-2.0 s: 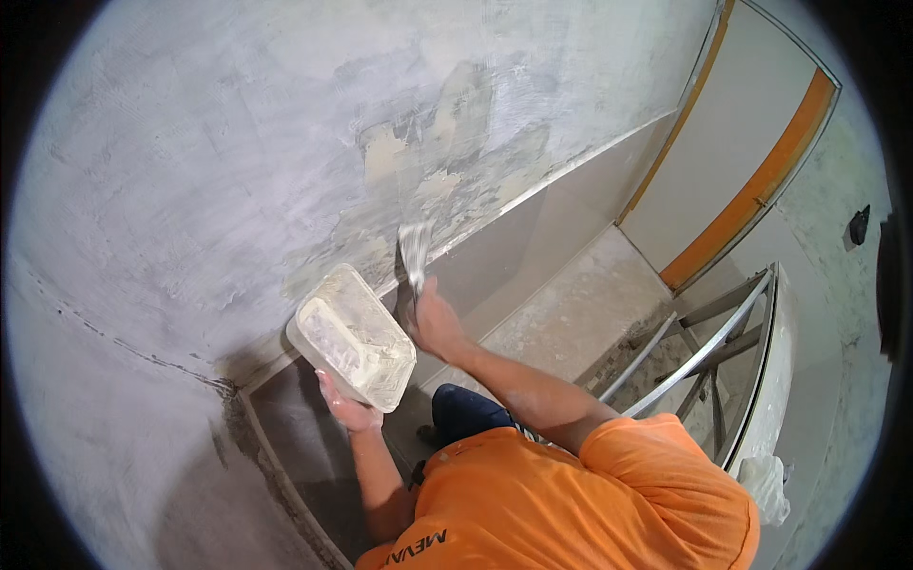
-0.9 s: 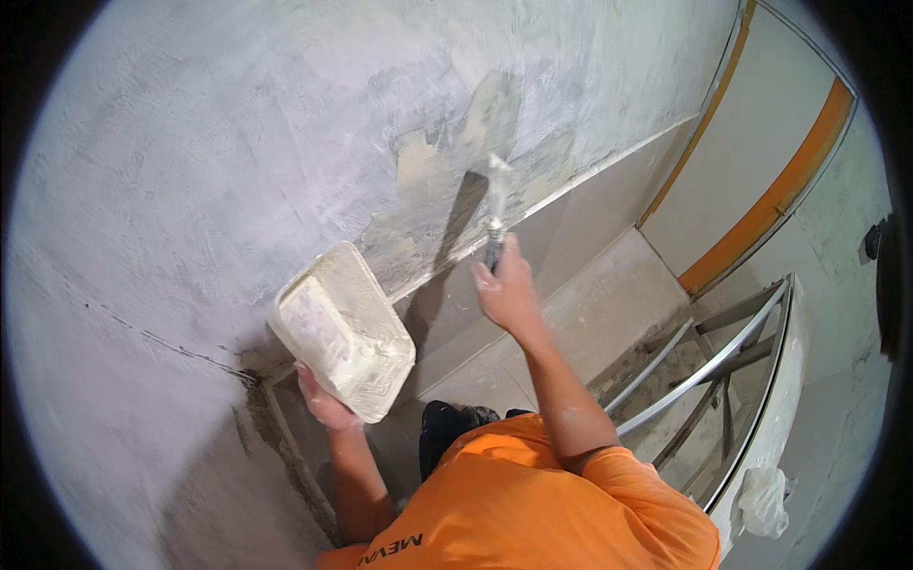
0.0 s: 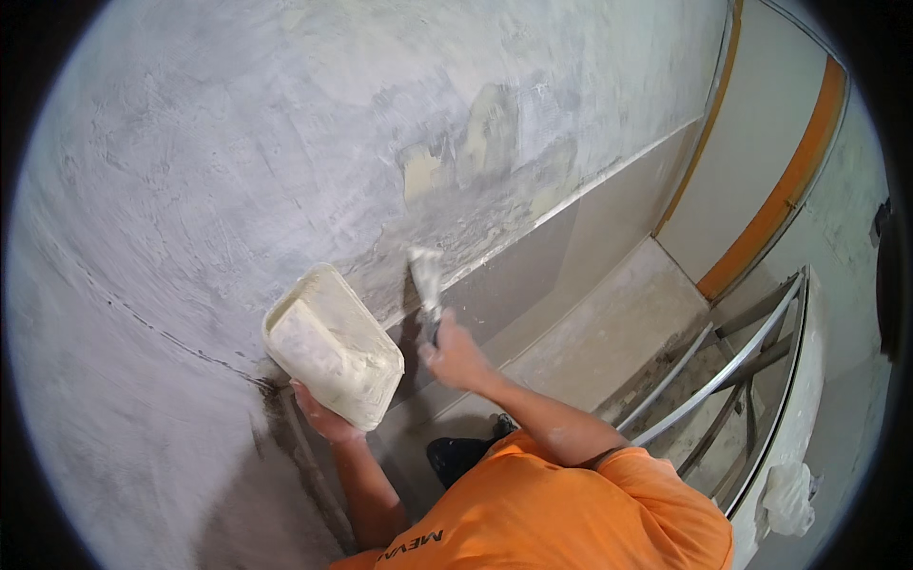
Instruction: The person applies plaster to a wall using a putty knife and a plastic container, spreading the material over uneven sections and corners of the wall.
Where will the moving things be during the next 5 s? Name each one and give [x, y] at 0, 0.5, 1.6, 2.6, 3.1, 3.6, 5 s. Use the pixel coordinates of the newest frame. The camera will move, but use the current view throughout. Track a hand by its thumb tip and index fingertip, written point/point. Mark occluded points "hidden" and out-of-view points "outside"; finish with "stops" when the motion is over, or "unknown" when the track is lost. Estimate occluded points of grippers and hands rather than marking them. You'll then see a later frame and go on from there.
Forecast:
white plastic plaster tub: [332, 346] [334, 326] [288, 348] [398, 336] [425, 344] [426, 346] [270, 256]
putty knife with black and red handle: [429, 292] [437, 317] [432, 335] [453, 364] [468, 352] [472, 350] [452, 136]
left hand: [365, 389]/[302, 366] [298, 367]/[309, 335] [279, 410]/[273, 372] [348, 339]/[366, 337] [387, 343]/[420, 344] [391, 347]/[421, 348] [224, 320]/[250, 272]
right hand: [431, 337]/[449, 322] [460, 339]/[453, 356] [463, 365]/[468, 350] [482, 366]/[486, 343] [492, 326]/[499, 317] [496, 318]/[504, 316] [453, 180]/[457, 150]

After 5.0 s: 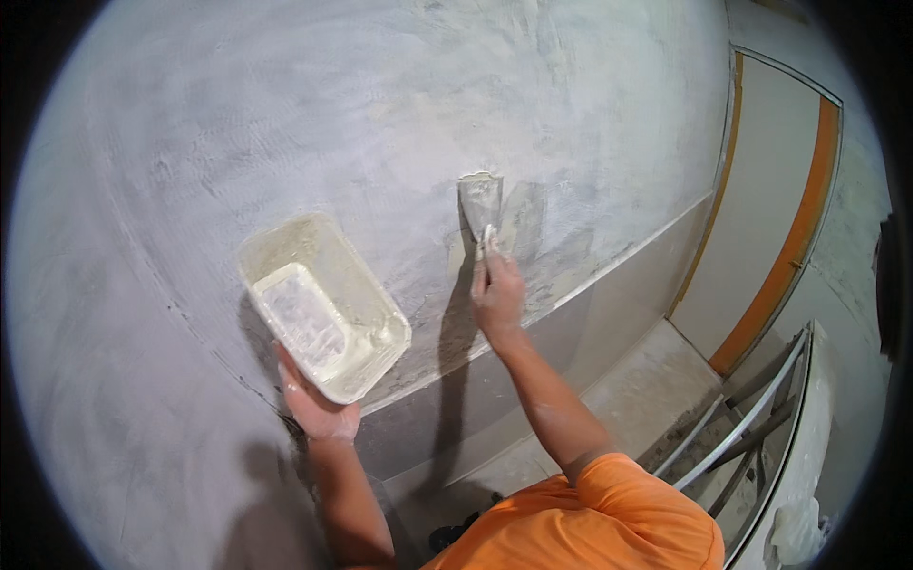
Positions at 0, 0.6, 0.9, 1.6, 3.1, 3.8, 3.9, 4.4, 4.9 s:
white plastic plaster tub: [322, 308] [322, 342] [342, 337] [346, 344] [332, 356] [319, 359] [323, 355] [332, 360] [413, 352]
putty knife with black and red handle: [482, 225] [482, 206] [482, 299] [481, 250] [451, 365] [440, 350] [443, 358] [445, 284] [503, 353]
left hand: [274, 353]/[300, 319] [331, 391]/[294, 363] [367, 386]/[318, 361] [372, 389]/[334, 363] [332, 392]/[293, 376] [324, 397]/[275, 383] [312, 387]/[278, 373] [283, 385]/[303, 367] [359, 373]/[381, 352]
right hand: [481, 263]/[486, 238] [478, 238]/[486, 213] [485, 329]/[486, 315] [484, 296]/[485, 280] [461, 394]/[461, 381] [450, 385]/[449, 357] [455, 392]/[452, 363] [459, 322]/[457, 310] [516, 375]/[499, 348]

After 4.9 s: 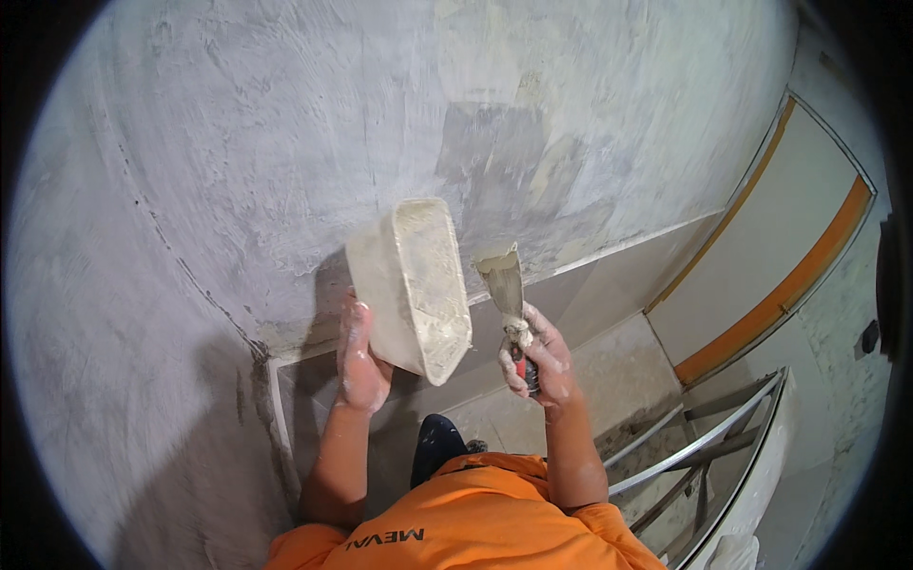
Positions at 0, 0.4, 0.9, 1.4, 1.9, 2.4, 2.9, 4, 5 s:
white plastic plaster tub: [411, 289] [417, 293] [425, 300] [433, 311] [416, 303] [416, 305] [409, 293] [406, 300] [428, 300]
putty knife with black and red handle: [511, 312] [498, 325] [489, 332] [511, 304] [489, 320] [609, 290] [574, 243] [590, 239] [574, 230]
left hand: [347, 304]/[373, 283] [356, 311]/[389, 290] [366, 319]/[397, 296] [371, 327]/[398, 300] [380, 351]/[359, 300] [362, 326]/[358, 289] [352, 317]/[363, 292] [344, 309]/[364, 290] [367, 305]/[393, 291]
right hand: [521, 339]/[507, 306] [505, 352]/[490, 312] [496, 362]/[493, 326] [519, 339]/[520, 308] [501, 369]/[500, 332] [597, 316]/[597, 305] [557, 268]/[571, 263] [584, 269]/[598, 257] [555, 260]/[573, 246]

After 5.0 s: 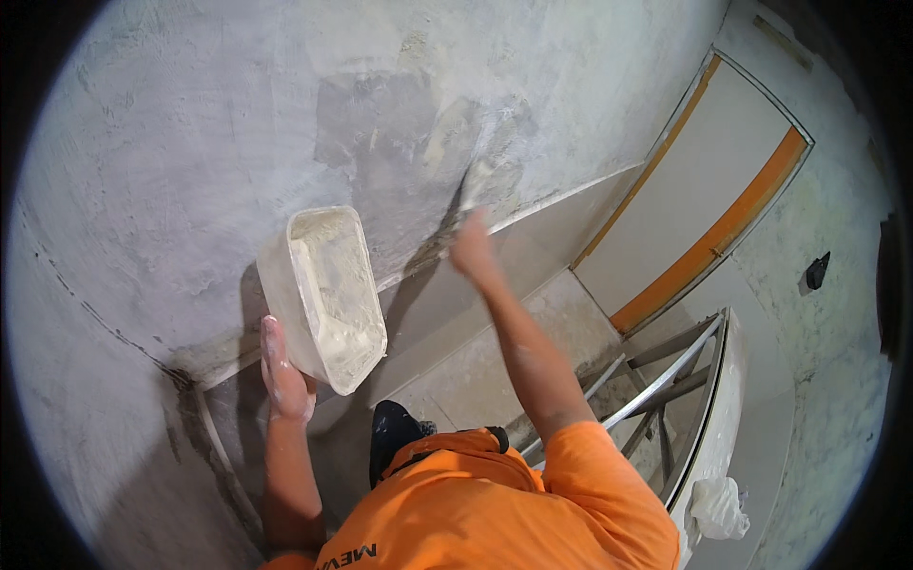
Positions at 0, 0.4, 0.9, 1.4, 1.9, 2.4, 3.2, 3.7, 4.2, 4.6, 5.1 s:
white plastic plaster tub: [322, 298] [310, 299] [316, 303] [322, 298] [322, 301] [295, 297] [301, 306] [272, 293] [269, 296] [267, 293] [256, 298]
putty knife with black and red handle: [471, 197] [469, 232] [433, 276] [411, 322] [393, 317] [400, 305] [420, 276] [596, 199] [483, 127] [409, 178] [452, 100]
left hand: [261, 317]/[287, 294] [247, 325]/[274, 306] [255, 323]/[283, 306] [273, 336]/[277, 310] [278, 342]/[274, 315] [248, 339]/[254, 310] [275, 341]/[264, 302] [226, 335]/[217, 300] [230, 340]/[223, 305] [216, 336]/[210, 307] [203, 342]/[207, 318]
right hand: [455, 230]/[471, 214] [463, 270]/[478, 254] [444, 309]/[449, 293] [419, 352]/[410, 357] [399, 345]/[402, 337] [406, 332]/[409, 325] [428, 319]/[417, 300] [527, 207]/[550, 187] [468, 163]/[489, 134] [401, 227]/[412, 187] [436, 151]/[449, 122]

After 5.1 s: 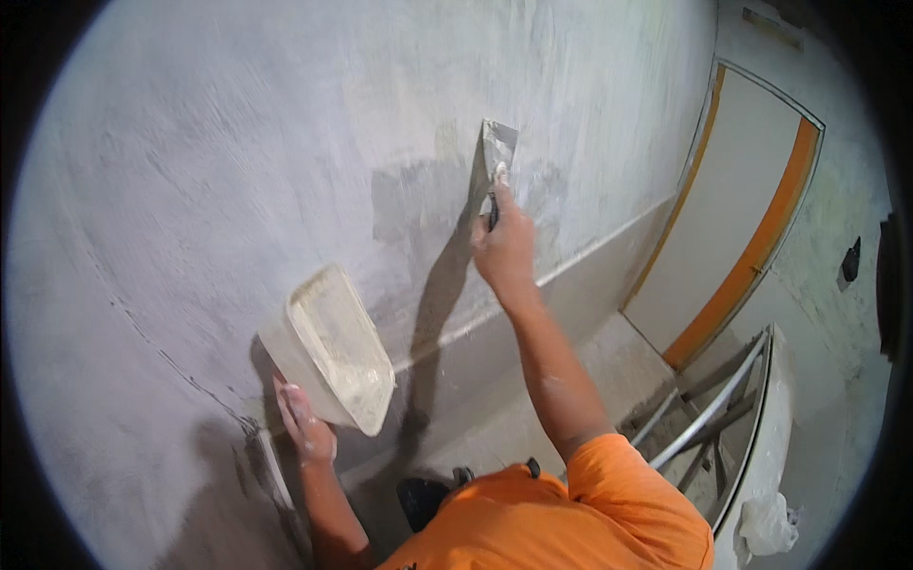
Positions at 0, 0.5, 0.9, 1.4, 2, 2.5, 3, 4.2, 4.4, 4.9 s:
white plastic plaster tub: [330, 349] [325, 339] [343, 356] [398, 337] [427, 330] [405, 343] [427, 336] [475, 335] [473, 326] [483, 318]
putty knife with black and red handle: [496, 168] [518, 202] [460, 275] [579, 254] [547, 286] [531, 280] [603, 271] [651, 276] [581, 280] [558, 313]
left hand: [280, 384]/[281, 364] [274, 379]/[279, 351] [290, 390]/[293, 365] [344, 352]/[357, 336] [383, 331]/[392, 327] [355, 349]/[369, 334] [382, 339]/[385, 327] [431, 324]/[444, 316] [430, 321]/[454, 319] [444, 316]/[454, 308]
right hand: [487, 216]/[496, 189] [514, 248]/[521, 211] [472, 317]/[474, 285] [569, 275]/[581, 253] [542, 316]/[557, 285] [543, 302]/[543, 272] [607, 275]/[611, 268] [627, 283]/[633, 273] [582, 305]/[585, 292] [581, 344]/[577, 316]

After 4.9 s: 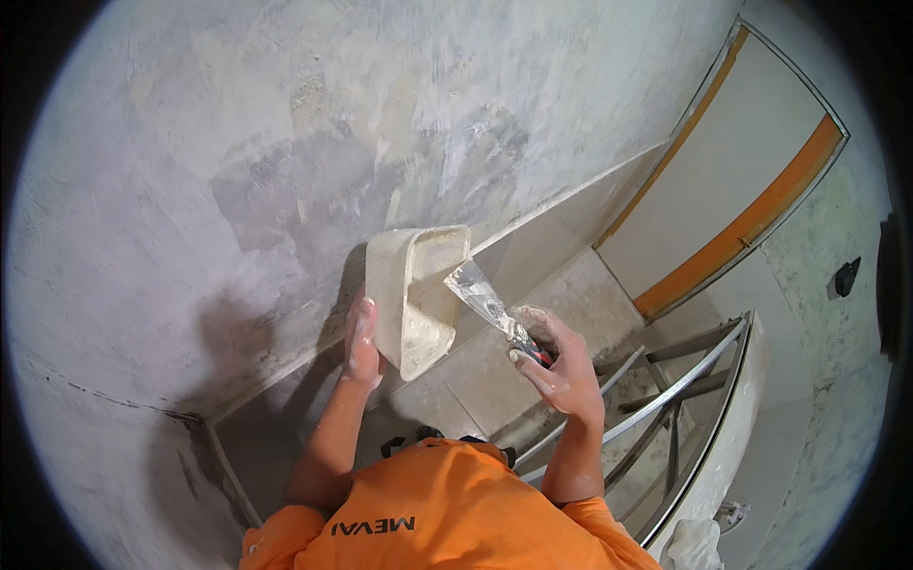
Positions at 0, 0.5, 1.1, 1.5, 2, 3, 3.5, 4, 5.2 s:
white plastic plaster tub: [414, 296] [458, 284] [469, 283] [410, 303] [341, 326] [343, 325] [328, 334] [431, 295] [397, 302]
putty knife with black and red handle: [495, 312] [477, 331] [534, 339] [524, 281] [438, 241] [468, 277] [420, 280] [503, 346] [519, 265]
left hand: [365, 300]/[382, 282] [407, 273]/[432, 265] [423, 267]/[454, 267] [361, 296]/[394, 288] [285, 327]/[321, 311] [350, 361]/[320, 320] [328, 361]/[294, 328] [383, 286]/[411, 281] [343, 292]/[376, 286]
right hand: [519, 354]/[519, 317] [499, 374]/[500, 344] [559, 375]/[538, 357] [512, 307]/[516, 320] [416, 280]/[441, 264] [456, 316]/[478, 304] [410, 325]/[430, 304] [508, 389]/[511, 363] [503, 301]/[507, 291]

